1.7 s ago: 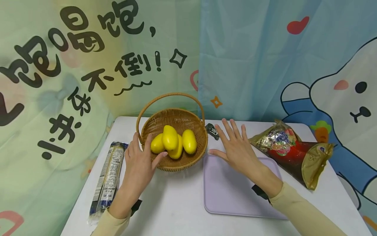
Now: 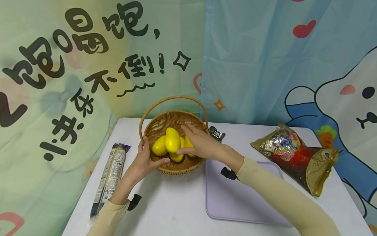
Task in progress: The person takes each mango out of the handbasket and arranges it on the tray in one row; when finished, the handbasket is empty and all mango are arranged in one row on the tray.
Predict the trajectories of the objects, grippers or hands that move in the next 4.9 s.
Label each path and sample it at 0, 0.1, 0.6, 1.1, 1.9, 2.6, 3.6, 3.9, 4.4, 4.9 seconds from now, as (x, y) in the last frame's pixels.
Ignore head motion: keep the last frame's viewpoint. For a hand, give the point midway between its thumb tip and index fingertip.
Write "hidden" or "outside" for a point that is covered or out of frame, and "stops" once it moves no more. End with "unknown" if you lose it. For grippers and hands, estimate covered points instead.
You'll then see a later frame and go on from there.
yellow mango: (173, 140) (173, 140) (173, 140) (172, 139) (170, 140) (180, 139) (218, 144) (228, 149) (226, 162) (218, 170)
right hand: (184, 137) (183, 137) (176, 143) (177, 140) (174, 140) (183, 138) (221, 145) (231, 149) (229, 162) (221, 168)

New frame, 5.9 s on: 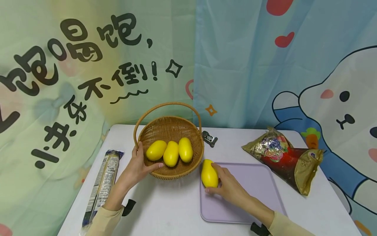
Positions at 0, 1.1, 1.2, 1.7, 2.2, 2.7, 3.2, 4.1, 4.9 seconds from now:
yellow mango: (186, 150) (186, 150) (186, 150) (186, 150) (183, 152) (184, 149) (184, 146) (202, 131) (226, 168)
right hand: (212, 174) (216, 134) (212, 130) (187, 134) (184, 147) (186, 152) (186, 145) (206, 131) (229, 166)

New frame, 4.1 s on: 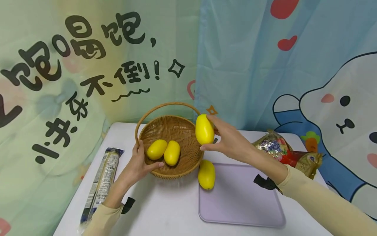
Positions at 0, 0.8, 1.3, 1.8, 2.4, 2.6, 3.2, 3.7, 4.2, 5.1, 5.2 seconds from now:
yellow mango: (204, 130) (226, 168) (224, 174) (223, 176) (223, 176) (223, 176) (225, 176) (225, 180) stops
right hand: (207, 131) (229, 167) (228, 173) (227, 175) (227, 176) (227, 177) (229, 175) (230, 149) (201, 132) (177, 148) (178, 151)

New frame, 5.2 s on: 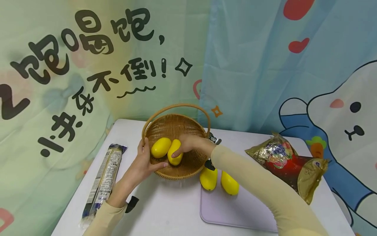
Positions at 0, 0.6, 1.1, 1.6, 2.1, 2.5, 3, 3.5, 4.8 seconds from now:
yellow mango: (175, 152) (175, 152) (176, 152) (180, 146) (183, 145) (193, 143) (213, 146) (240, 151) (248, 178)
right hand: (182, 151) (180, 155) (181, 151) (184, 146) (188, 141) (197, 141) (217, 144) (242, 150) (250, 176)

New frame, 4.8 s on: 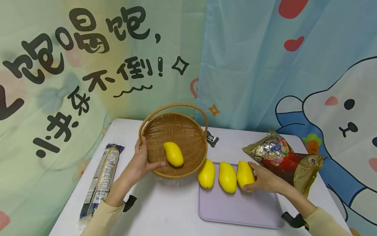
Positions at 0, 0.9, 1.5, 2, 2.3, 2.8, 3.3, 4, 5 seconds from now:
right hand: (247, 174) (247, 174) (249, 163) (236, 150) (220, 147) (197, 141) (183, 140) (182, 148) (176, 151)

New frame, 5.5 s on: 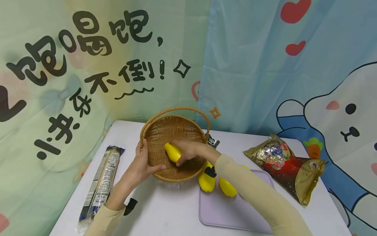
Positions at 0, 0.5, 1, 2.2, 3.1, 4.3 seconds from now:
yellow mango: (173, 153) (182, 149) (206, 145) (267, 173) (265, 183) (264, 184)
right hand: (178, 151) (185, 147) (209, 145) (267, 171) (265, 181) (266, 181)

